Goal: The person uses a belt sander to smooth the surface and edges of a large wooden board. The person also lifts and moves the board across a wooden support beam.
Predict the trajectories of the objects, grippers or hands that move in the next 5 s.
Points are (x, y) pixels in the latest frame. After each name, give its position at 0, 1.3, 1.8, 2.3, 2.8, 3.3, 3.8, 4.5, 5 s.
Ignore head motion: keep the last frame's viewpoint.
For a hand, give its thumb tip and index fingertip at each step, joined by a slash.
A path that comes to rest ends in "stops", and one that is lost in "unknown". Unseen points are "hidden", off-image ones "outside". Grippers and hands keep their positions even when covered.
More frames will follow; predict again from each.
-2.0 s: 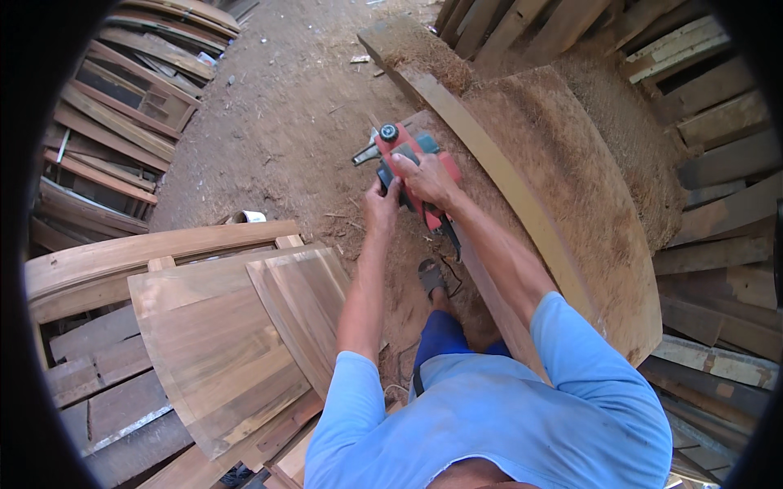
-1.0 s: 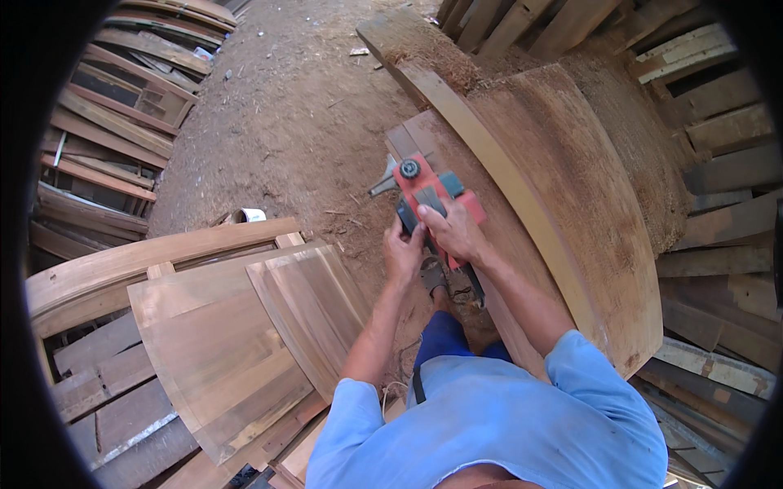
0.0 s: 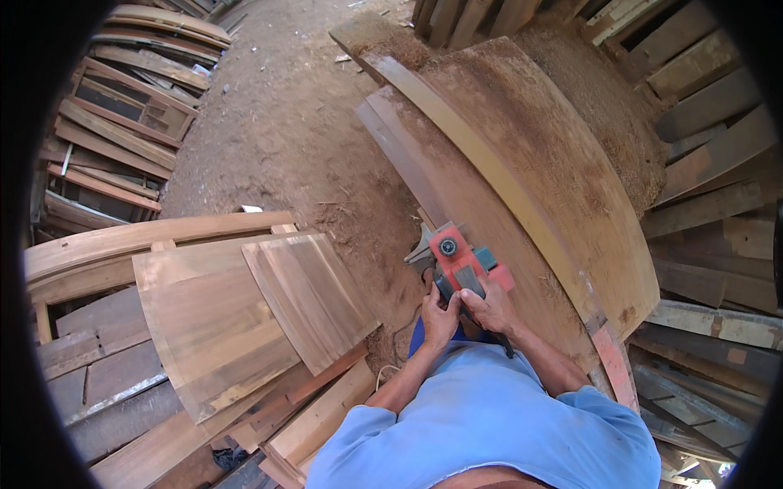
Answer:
red and teal electric planer/sander: (464, 268) (475, 281) (430, 213) (391, 153) (487, 304) (422, 204) (410, 177) (471, 275) (389, 148)
left hand: (457, 291)/(446, 277) (471, 306)/(457, 288) (428, 239)/(411, 224) (384, 165)/(382, 164) (482, 330)/(465, 311) (418, 226)/(407, 214) (402, 193)/(397, 186) (465, 299)/(449, 283) (374, 156)/(378, 161)
right hand: (461, 290)/(467, 288) (475, 300)/(481, 303) (424, 222)/(434, 232) (372, 145)/(384, 159) (487, 331)/(489, 324) (415, 210)/(423, 213) (398, 171)/(406, 190) (469, 296)/(475, 298) (366, 139)/(380, 153)

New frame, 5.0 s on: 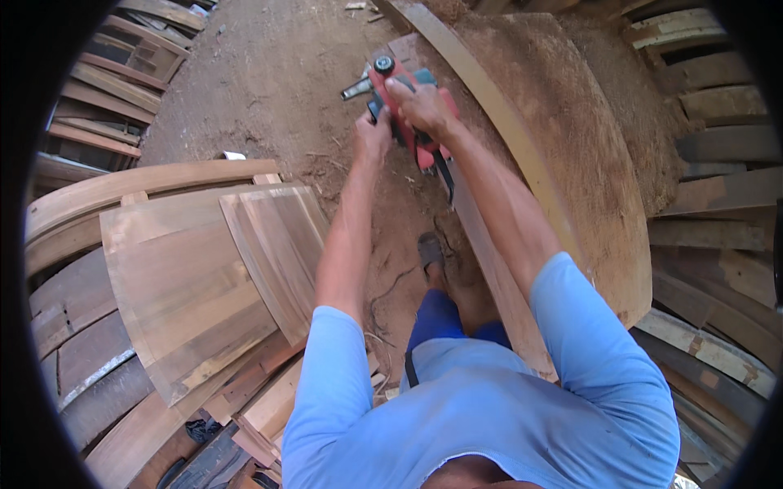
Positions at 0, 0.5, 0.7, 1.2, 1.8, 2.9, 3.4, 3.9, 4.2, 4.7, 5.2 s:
red and teal electric planer/sander: (406, 101) (473, 239) (501, 319) (460, 212) (454, 194) (413, 115) (450, 190) (514, 347) (497, 308) (458, 208) (517, 354)
left hand: (387, 108)/(389, 114) (458, 255)/(452, 243) (491, 338)/(480, 320) (447, 234)/(434, 217) (444, 211)/(429, 197) (401, 129)/(390, 124) (437, 202)/(428, 191) (499, 362)/(485, 344) (485, 326)/(471, 309) (438, 213)/(436, 204) (502, 368)/(494, 352)
right hand: (385, 86)/(397, 106) (474, 253)/(475, 259) (503, 346)/(502, 336) (458, 228)/(459, 223) (451, 197)/(453, 214) (394, 105)/(401, 110) (446, 188)/(445, 201) (516, 380)/(513, 367) (499, 337)/(499, 330) (451, 206)/(451, 214) (515, 381)/(513, 370)

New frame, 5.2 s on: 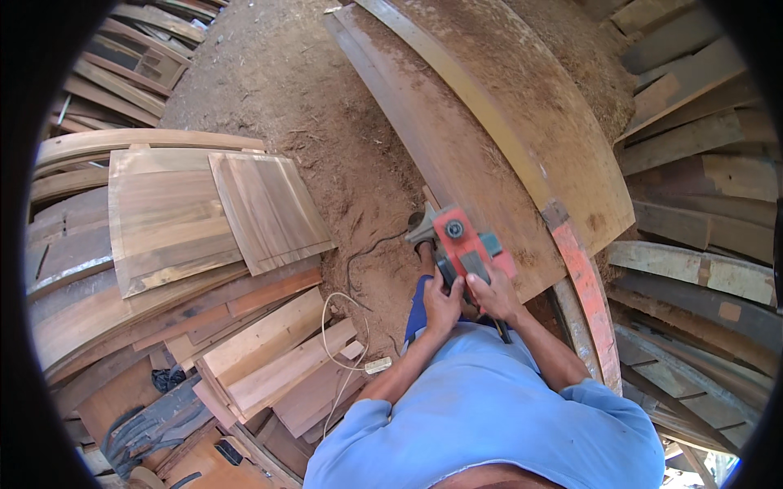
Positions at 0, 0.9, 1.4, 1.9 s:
red and teal electric planer/sander: (470, 256) (421, 172) (477, 273) (433, 192)
left hand: (460, 281)/(448, 263) (407, 181)/(388, 181) (462, 286)/(458, 276) (416, 201)/(416, 199)
right hand: (465, 275)/(467, 274) (414, 179)/(423, 188) (478, 294)/(479, 287) (423, 196)/(431, 199)

